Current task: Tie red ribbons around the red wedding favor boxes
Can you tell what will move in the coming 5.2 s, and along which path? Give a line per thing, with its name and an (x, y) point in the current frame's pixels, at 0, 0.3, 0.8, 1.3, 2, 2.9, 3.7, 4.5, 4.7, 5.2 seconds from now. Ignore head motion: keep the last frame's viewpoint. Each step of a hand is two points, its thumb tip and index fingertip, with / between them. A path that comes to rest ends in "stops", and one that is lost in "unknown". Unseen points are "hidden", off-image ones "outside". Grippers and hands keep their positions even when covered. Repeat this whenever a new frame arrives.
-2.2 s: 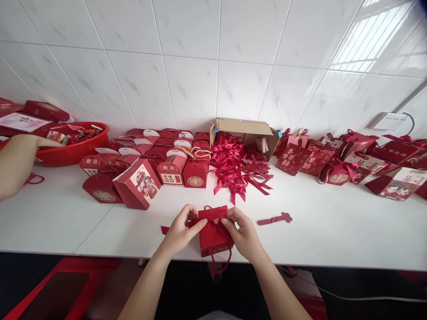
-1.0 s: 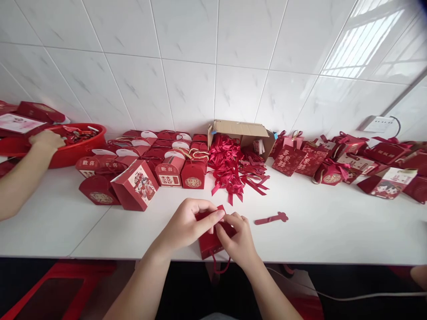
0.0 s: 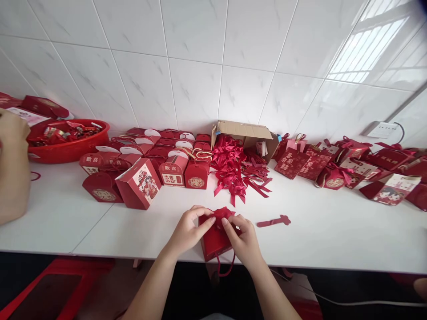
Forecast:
red satin bow ribbon: (218, 219) (219, 219) (215, 220) (219, 218) (221, 222) (221, 234) (221, 239) (222, 244) (221, 243) (221, 237)
left hand: (215, 217)/(216, 219) (218, 219)/(217, 221) (214, 222)/(214, 221) (215, 220)/(218, 219) (212, 229)/(215, 232) (209, 232)/(215, 232) (204, 227)/(210, 230) (212, 229)/(210, 236) (215, 223)/(212, 234) (215, 225)/(208, 229)
right hand: (224, 219)/(221, 233) (223, 218)/(222, 225) (219, 226)/(216, 223) (219, 225)/(216, 231) (223, 228)/(215, 230) (231, 219)/(229, 216) (228, 229)/(209, 239) (225, 234)/(210, 246) (225, 234)/(209, 246) (226, 229)/(216, 227)

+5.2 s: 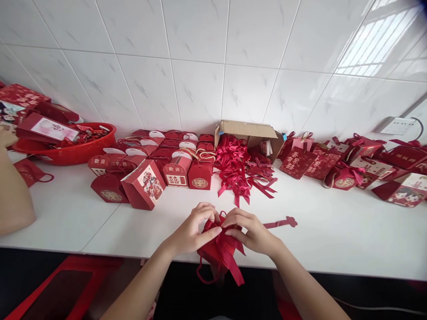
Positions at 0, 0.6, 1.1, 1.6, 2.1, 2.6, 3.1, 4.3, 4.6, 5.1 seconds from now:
red satin bow ribbon: (225, 239) (225, 235) (226, 233) (226, 232) (225, 231) (224, 230) (225, 230) (225, 233) (225, 233) (228, 230)
left hand: (219, 227)/(212, 231) (223, 225)/(219, 232) (224, 232)/(221, 232) (225, 231)/(211, 234) (224, 230)/(219, 233) (225, 230)/(221, 232) (225, 229)/(221, 233) (225, 233)/(218, 235) (226, 230)/(216, 235) (226, 230)/(212, 232)
right hand: (230, 231)/(219, 229) (231, 224)/(229, 224) (235, 219)/(237, 220) (236, 219)/(243, 220) (231, 226)/(225, 217) (228, 224)/(226, 227) (230, 216)/(230, 211) (234, 221)/(227, 219) (234, 223)/(235, 222) (232, 213)/(242, 219)

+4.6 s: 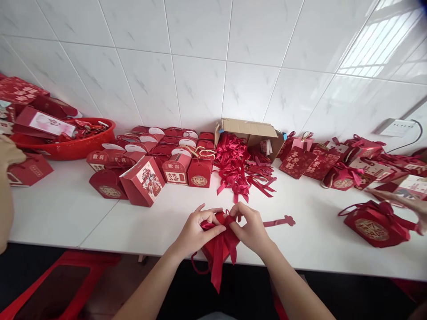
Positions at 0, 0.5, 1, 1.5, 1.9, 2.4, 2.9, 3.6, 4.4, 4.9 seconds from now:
red favor box with gold emblem and cord handle: (218, 244) (219, 242) (220, 241) (223, 241) (224, 241) (224, 244) (227, 242) (238, 248) (329, 180) (329, 180)
red satin bow ribbon: (223, 230) (226, 228) (227, 228) (230, 229) (230, 229) (228, 231) (230, 234) (236, 239) (345, 171) (345, 171)
dark red strap with shaped tip: (279, 221) (279, 221) (279, 221) (279, 221) (279, 221) (279, 221) (279, 221) (279, 221) (269, 224) (275, 213)
left hand: (224, 227)/(214, 233) (225, 228)/(210, 229) (224, 227)/(212, 231) (226, 228)/(215, 231) (227, 229)/(211, 229) (228, 227)/(217, 230) (218, 208)/(219, 228) (213, 204)/(220, 198) (227, 234)/(228, 235) (225, 232)/(226, 233)
right hand: (233, 221)/(233, 220) (231, 211)/(240, 217) (229, 211)/(235, 211) (237, 215)/(245, 226) (237, 214)/(244, 228) (237, 216)/(243, 228) (243, 235)/(236, 217) (254, 227)/(249, 216) (278, 224)/(276, 217) (283, 207)/(277, 203)

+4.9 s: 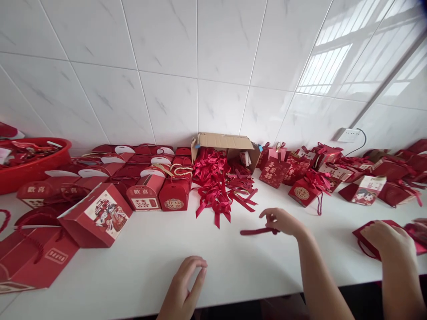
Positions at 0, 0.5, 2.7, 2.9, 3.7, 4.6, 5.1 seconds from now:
long red ribbon: hidden hidden hidden (274, 219) (240, 229) stops
left hand: (204, 270)/(207, 270) (202, 267)/(206, 274) (211, 208)/(206, 192) (198, 240)/(198, 218) (191, 263)/(193, 242) unknown
right hand: (267, 225)/(260, 221) (244, 194)/(244, 190) unknown

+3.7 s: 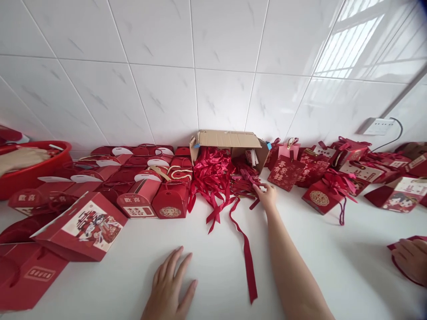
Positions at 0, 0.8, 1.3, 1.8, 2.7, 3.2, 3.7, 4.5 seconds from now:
red favor box with couple illustration: (83, 228) (83, 228) (83, 228) (83, 228) (83, 228) (83, 228) (96, 235) (206, 292)
dark red closure strap: hidden hidden (258, 176) (269, 163) outside outside outside (197, 308)
right hand: (259, 184)/(262, 182) (263, 172)/(265, 170) (260, 174)/(262, 173) (275, 159)/(273, 158) outside outside outside (211, 291)/(200, 298)

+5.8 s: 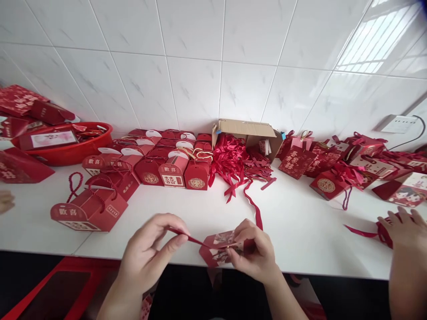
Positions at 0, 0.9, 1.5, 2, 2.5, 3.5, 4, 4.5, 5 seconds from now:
red favor box with couple illustration: (222, 249) (233, 256) (229, 258) (226, 254) (224, 254) (222, 254) (227, 255) (297, 194) (312, 173)
dark red closure strap: (197, 241) (209, 259) (211, 271) (211, 276) (211, 262) (209, 252) (213, 245) (309, 177) hidden
left hand: (185, 233)/(180, 230) (218, 250)/(225, 246) (219, 264)/(230, 258) (215, 271)/(226, 260) (217, 254)/(208, 241) (213, 243)/(206, 232) (215, 246)/(209, 225) (194, 243)/(191, 228) (192, 240)/(192, 229)
right hand: (230, 249)/(236, 245) (231, 261)/(236, 258) (230, 263)/(237, 258) (230, 264)/(237, 264) (229, 256)/(238, 255) (227, 248)/(235, 247) (230, 242)/(223, 245) (309, 180)/(309, 179) (281, 169)/(281, 165)

